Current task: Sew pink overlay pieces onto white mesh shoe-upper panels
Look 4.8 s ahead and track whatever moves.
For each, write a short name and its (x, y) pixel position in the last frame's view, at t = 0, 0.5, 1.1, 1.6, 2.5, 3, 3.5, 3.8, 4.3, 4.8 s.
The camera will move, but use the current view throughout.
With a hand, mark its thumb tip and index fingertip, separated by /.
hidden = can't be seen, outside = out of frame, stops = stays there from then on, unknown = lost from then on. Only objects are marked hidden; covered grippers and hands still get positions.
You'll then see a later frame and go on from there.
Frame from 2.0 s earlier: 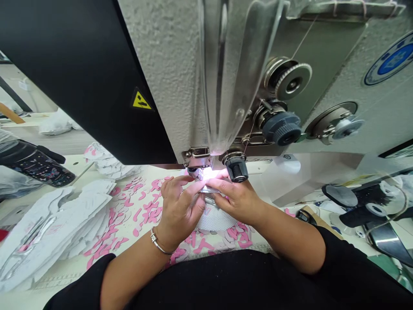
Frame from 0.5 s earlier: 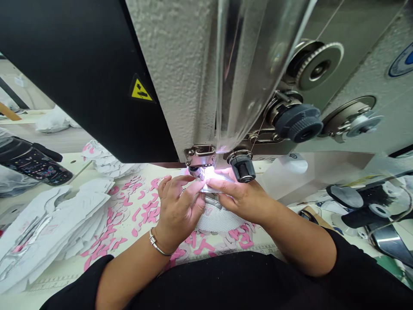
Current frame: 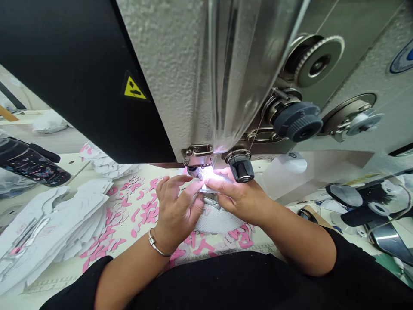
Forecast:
right hand: (221, 191)/(205, 183) (220, 191)/(204, 183) (218, 191)/(205, 184) (219, 192)/(204, 183) (215, 194)/(205, 182) (213, 195)/(205, 181) (214, 194)/(210, 185) stops

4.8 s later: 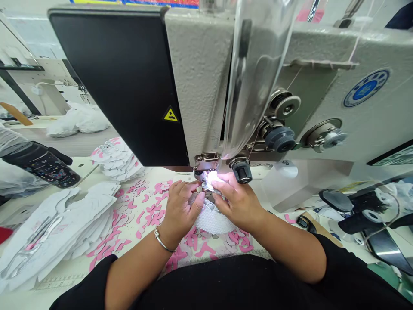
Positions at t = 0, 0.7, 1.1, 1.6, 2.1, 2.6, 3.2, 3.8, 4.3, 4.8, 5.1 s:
white mesh shoe-upper panel: (210, 207) (211, 210) (212, 217) (208, 198) (210, 192) (210, 192) (210, 192) (208, 194) (208, 198) (206, 203) (206, 202)
curved pink overlay piece: hidden hidden hidden hidden hidden hidden hidden (191, 189) (209, 189) (207, 196) (208, 195)
left hand: (201, 195)/(201, 187) (200, 200)/(198, 190) (204, 220)/(198, 221) (207, 190)/(200, 191) (155, 191)/(154, 193) (166, 196)/(169, 196) unknown
right hand: (216, 194)/(213, 185) (216, 194)/(213, 185) (228, 189)/(222, 180) (223, 194)/(216, 185) (246, 194)/(242, 188) (245, 194)/(240, 192) (243, 197)/(237, 195) (227, 199)/(218, 193) (222, 197)/(214, 194) (220, 202)/(213, 200) (221, 202)/(212, 199)

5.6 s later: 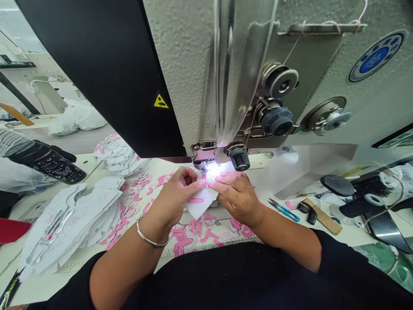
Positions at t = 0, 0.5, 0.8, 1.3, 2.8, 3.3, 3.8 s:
white mesh shoe-upper panel: (206, 191) (207, 191) (208, 190) (207, 188) (209, 184) (206, 178) (209, 178)
curved pink overlay piece: (206, 183) (209, 183) (208, 181) (209, 177) (210, 172) (211, 172) hidden
left hand: (207, 181)/(197, 180) (209, 176)/(207, 178) (209, 176)/(207, 179) (212, 176)/(207, 174) (209, 180)/(200, 187) (199, 173)/(196, 175) (194, 174)/(190, 179)
right hand: (221, 189)/(211, 185) (223, 188)/(212, 185) (222, 187)/(211, 183) (223, 179)/(212, 181) (225, 179)/(212, 180) (219, 189)/(210, 178) (215, 194)/(207, 178)

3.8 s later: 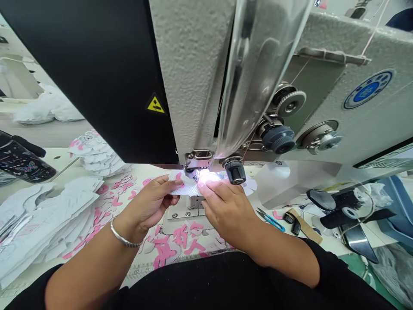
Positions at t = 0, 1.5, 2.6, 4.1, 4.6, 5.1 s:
white mesh shoe-upper panel: (200, 185) (202, 181) (208, 220) hidden (205, 219) (208, 205)
curved pink overlay piece: hidden hidden hidden (105, 243) (179, 251) (194, 252)
left hand: (184, 181)/(179, 185) (183, 168)/(176, 174) (179, 229)/(186, 222) (104, 239)/(101, 243) (172, 254)/(176, 242) (189, 248)/(185, 247)
right hand: (205, 203)/(198, 185) (211, 201)/(204, 185) (241, 204)/(230, 203) unknown

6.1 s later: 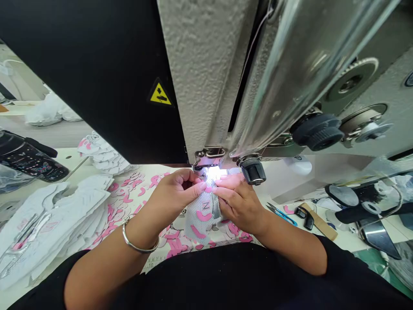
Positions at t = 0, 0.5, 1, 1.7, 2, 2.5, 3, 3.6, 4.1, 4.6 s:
left hand: (206, 183)/(199, 186) (206, 184)/(201, 186) (206, 186)/(200, 187) (210, 182)/(201, 179) (213, 181)/(206, 182) (210, 183)/(204, 180) (210, 182)/(206, 178) (208, 183)/(202, 174) (206, 184)/(200, 174) (207, 194)/(206, 192)

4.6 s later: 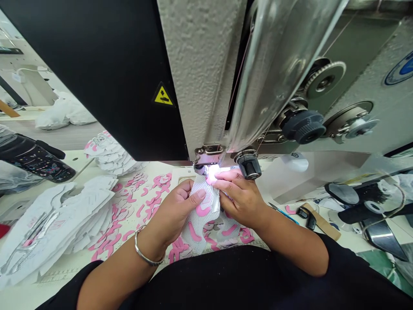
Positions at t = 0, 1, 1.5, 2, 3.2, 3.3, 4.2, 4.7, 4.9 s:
white mesh shoe-upper panel: (210, 209) (209, 209) (206, 206) (202, 202) (195, 193) (195, 193) (199, 191) stops
curved pink overlay piece: hidden (229, 214) (228, 214) (219, 218) (193, 208) (192, 208) (187, 201) hidden hidden
left hand: (207, 192)/(206, 190) (200, 198)/(202, 196) (189, 207)/(195, 200) (178, 197)/(182, 188) (174, 185)/(177, 193) (178, 183)/(181, 191) (182, 174)/(180, 182) (195, 172)/(195, 176) (192, 171)/(197, 175)
right hand: (221, 191)/(210, 183) (222, 189)/(211, 181) (219, 189)/(209, 179) (219, 190)/(209, 178) (216, 189)/(211, 179) (216, 190)/(211, 180) (216, 194)/(211, 181) (214, 202)/(207, 184) (213, 202)/(208, 184)

